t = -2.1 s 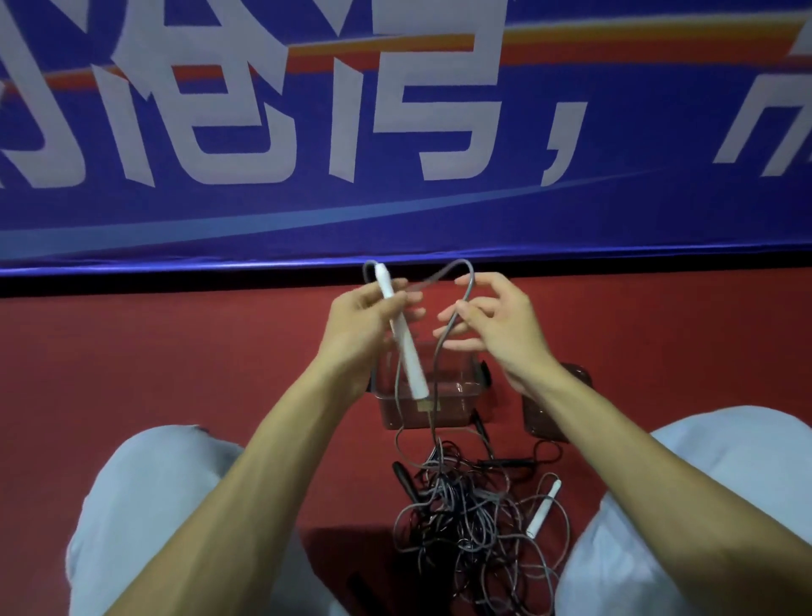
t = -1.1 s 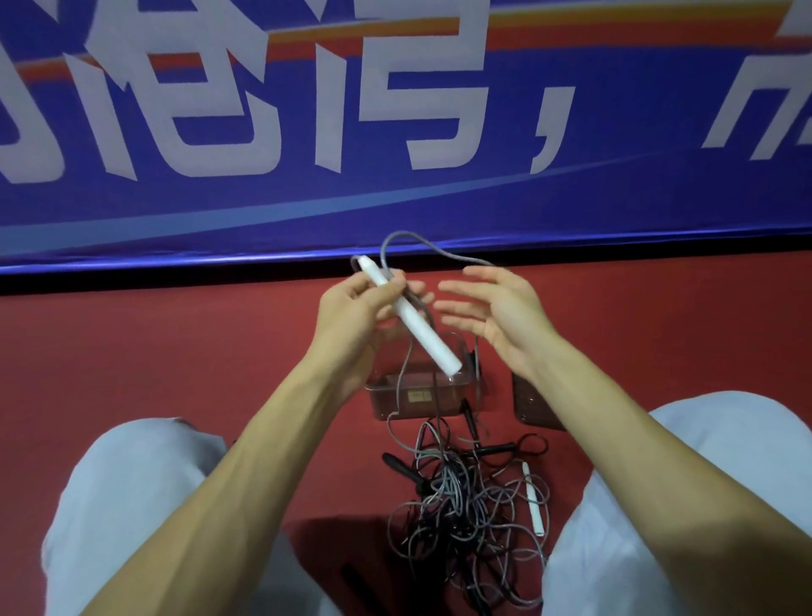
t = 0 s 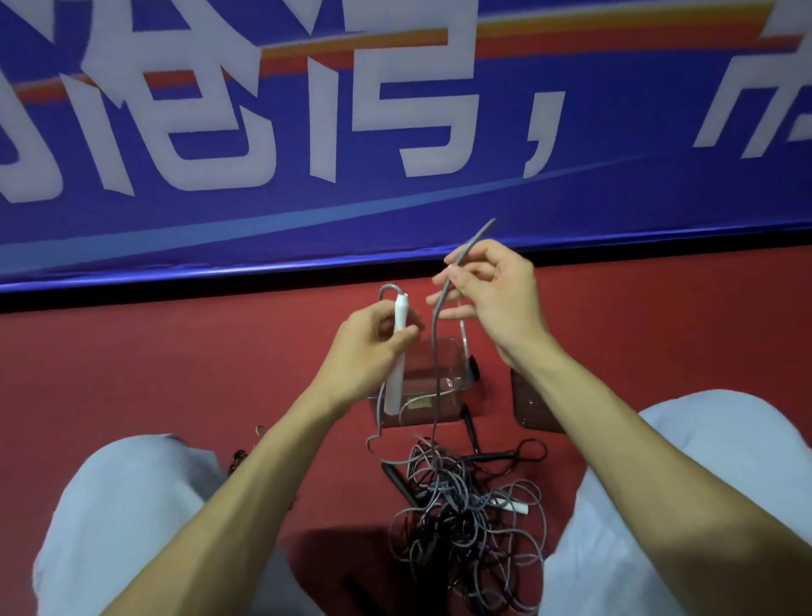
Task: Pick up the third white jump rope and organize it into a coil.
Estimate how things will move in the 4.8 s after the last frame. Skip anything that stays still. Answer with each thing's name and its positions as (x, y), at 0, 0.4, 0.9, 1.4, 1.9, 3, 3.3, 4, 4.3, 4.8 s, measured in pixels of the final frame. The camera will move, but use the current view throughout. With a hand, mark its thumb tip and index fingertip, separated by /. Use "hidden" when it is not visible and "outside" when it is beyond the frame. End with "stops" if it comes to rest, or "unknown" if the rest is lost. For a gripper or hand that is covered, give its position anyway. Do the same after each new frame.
white-handled jump rope with gray cord: (398, 353) (432, 361) (402, 310) (358, 276) (372, 322) (393, 317) (382, 312) (415, 371) (406, 371) (394, 350)
left hand: (415, 328)/(420, 327) (444, 343)/(443, 343) (388, 272)/(389, 265) (331, 243)/(331, 236) (376, 287)/(376, 275) (380, 281)/(383, 274) (366, 275)/(370, 268) (425, 337)/(427, 350) (424, 333)/(408, 362) (398, 354)/(368, 367)
right hand: (452, 268)/(449, 264) (488, 229)/(486, 227) (444, 313)/(429, 307) (377, 386)/(372, 377) (412, 335)/(409, 333) (429, 333)/(410, 320) (425, 350)/(413, 348) (445, 298)/(445, 293) (449, 287)/(444, 288) (437, 266)/(421, 297)

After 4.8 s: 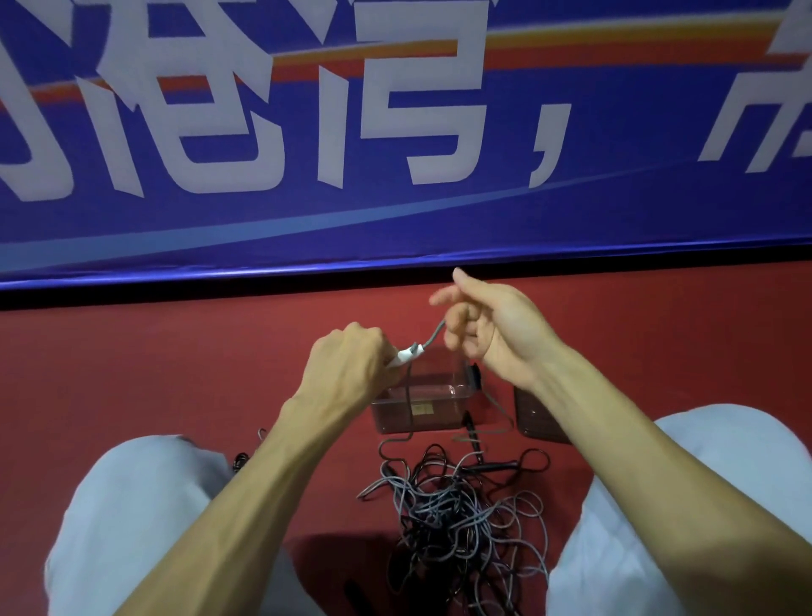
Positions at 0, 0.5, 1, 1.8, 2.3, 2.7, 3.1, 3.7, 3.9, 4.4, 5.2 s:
white-handled jump rope with gray cord: (403, 357) (421, 373) (418, 361) (408, 327) (318, 289) (322, 297) (408, 347) (413, 332) (383, 301) (400, 354) (418, 365)
left hand: (407, 360)/(377, 373) (428, 368)/(397, 371) (429, 367)/(406, 380) (419, 328)/(402, 352) (341, 275)/(354, 296) (338, 283)/(345, 308) (408, 321)/(392, 369) (384, 323)/(420, 316) (356, 310)/(379, 322) (379, 333)/(365, 378) (411, 327)/(384, 368)
right hand: (449, 275)/(433, 305) (415, 355)/(435, 378) (452, 331)/(441, 341) (472, 263)/(467, 268) (404, 380)/(410, 388) (429, 384)/(436, 394) (439, 328)/(446, 328) (456, 314)/(443, 315) (416, 370)/(422, 387) (420, 360)/(415, 370) (430, 323)/(429, 335)

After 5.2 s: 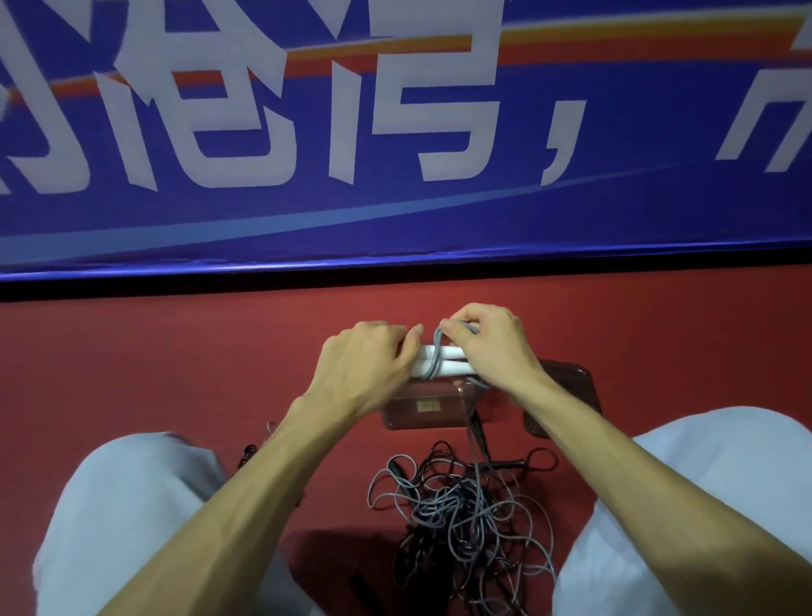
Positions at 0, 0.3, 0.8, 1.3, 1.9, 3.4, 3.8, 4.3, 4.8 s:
white-handled jump rope with gray cord: (429, 361) (439, 356) (436, 307) (416, 299) (420, 381) (408, 306) (411, 344) (437, 384) (443, 373)
left hand: (423, 322)/(396, 363) (453, 374)/(434, 339) (414, 326)/(432, 287) (399, 324)/(413, 311) (416, 397)/(415, 382) (394, 321)/(407, 316) (402, 362)/(400, 341) (416, 408)/(421, 382) (440, 391)/(426, 385)
right hand: (441, 319)/(441, 331) (459, 313)/(461, 326) (485, 272)/(458, 305) (459, 383)/(454, 377) (474, 373)/(431, 376) (468, 402)/(465, 404) (480, 388)/(459, 394) (449, 348)/(435, 342) (457, 328)/(474, 330)

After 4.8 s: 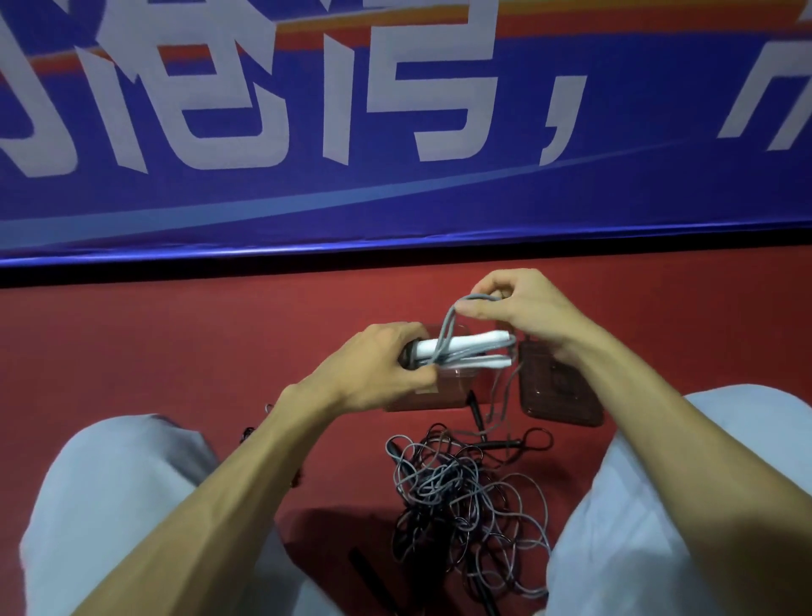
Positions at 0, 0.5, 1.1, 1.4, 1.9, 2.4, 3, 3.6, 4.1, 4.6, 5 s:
white-handled jump rope with gray cord: (438, 352) (409, 285) (396, 321) (425, 354) (444, 371) (418, 297) (346, 272) (407, 333) (444, 383) (442, 336) (392, 294)
left hand: (435, 369)/(421, 364) (402, 301)/(412, 268) (390, 339)/(389, 311) (411, 370)/(420, 344) (466, 397)/(446, 355) (405, 306)/(422, 308) (338, 275)/(344, 263) (395, 346)/(401, 322) (464, 422)/(445, 367) (440, 349)/(450, 334) (387, 286)/(404, 263)
right hand: (452, 307)/(469, 309) (436, 319)/(450, 350) (491, 348)/(444, 349) (480, 331)/(434, 324) (449, 317)/(452, 310) (440, 311)/(441, 328) (456, 332)/(444, 336) (440, 344)/(436, 348) (445, 312)/(465, 307) (463, 297)/(465, 305) (432, 316)/(419, 352)

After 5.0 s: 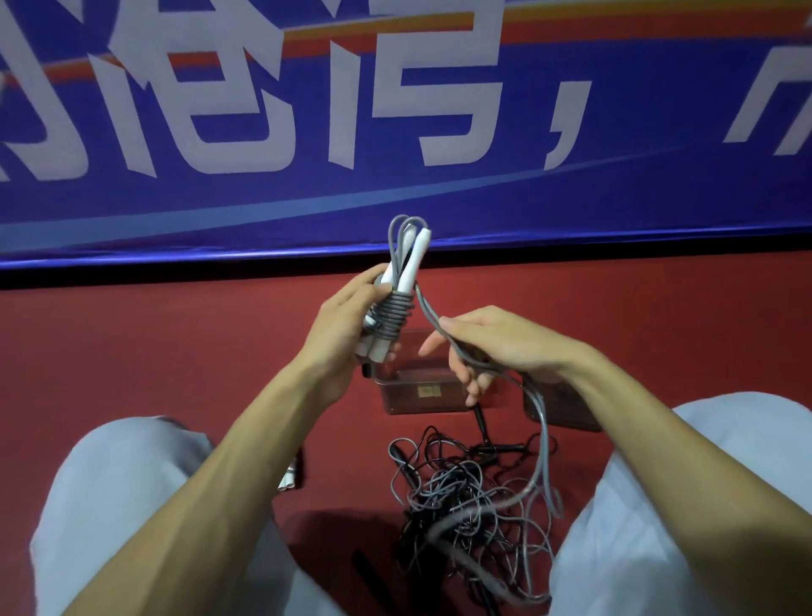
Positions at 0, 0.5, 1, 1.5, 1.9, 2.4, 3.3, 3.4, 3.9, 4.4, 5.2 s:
white-handled jump rope with gray cord: (396, 298) (394, 311) (436, 373) (434, 359) (402, 311) (390, 313) (429, 378) (434, 379) (433, 337) (394, 324) (431, 370)
left hand: (391, 291)/(409, 268) (401, 322)/(386, 298) (432, 391)/(423, 368) (458, 378)/(429, 358) (402, 299)/(406, 261) (395, 295)/(401, 286) (443, 398)/(448, 357) (459, 406)/(450, 362) (435, 352)/(446, 337) (399, 299)/(414, 294) (423, 375)/(447, 350)
right hand: (435, 321)/(422, 356) (454, 369)/(463, 370) (438, 325)/(445, 320) (444, 314)/(450, 318) (444, 289)/(440, 330) (444, 357)/(454, 370) (443, 326)/(459, 328) (438, 330)/(454, 330) (461, 312)/(451, 322) (437, 329)/(439, 354) (444, 342)/(432, 341)

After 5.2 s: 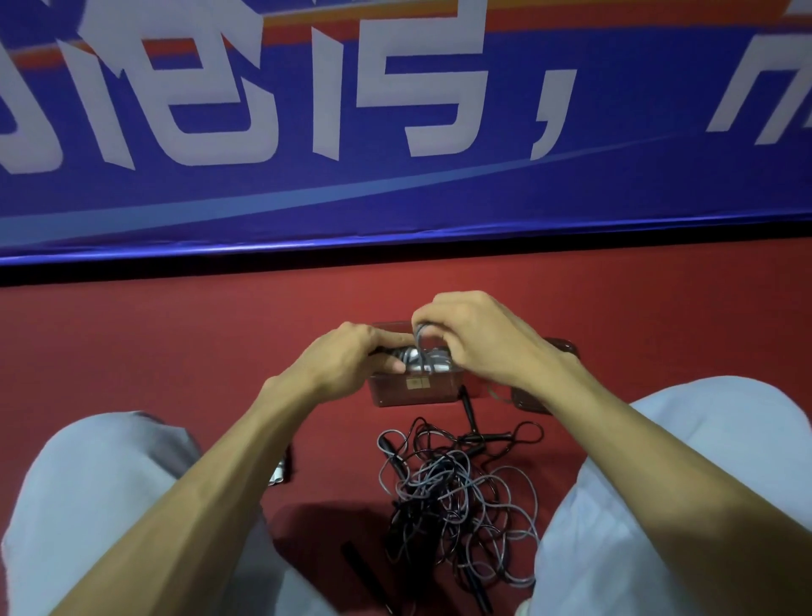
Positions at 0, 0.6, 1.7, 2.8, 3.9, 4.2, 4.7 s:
white-handled jump rope with gray cord: (414, 361) (427, 366) (368, 294) (406, 332) (349, 310) (364, 325) (384, 361)
left hand: (406, 365)/(430, 340) (455, 372)/(441, 372) (378, 299)/(378, 279) (424, 344)/(429, 324) (362, 276)/(365, 260) (383, 294)/(393, 287) (410, 324)/(420, 319)
right hand: (426, 332)/(414, 331) (416, 315)/(421, 317) (441, 354)/(429, 344) (433, 306)/(418, 311) (413, 309)/(407, 287) (412, 285)/(402, 274) (418, 283)/(407, 247)

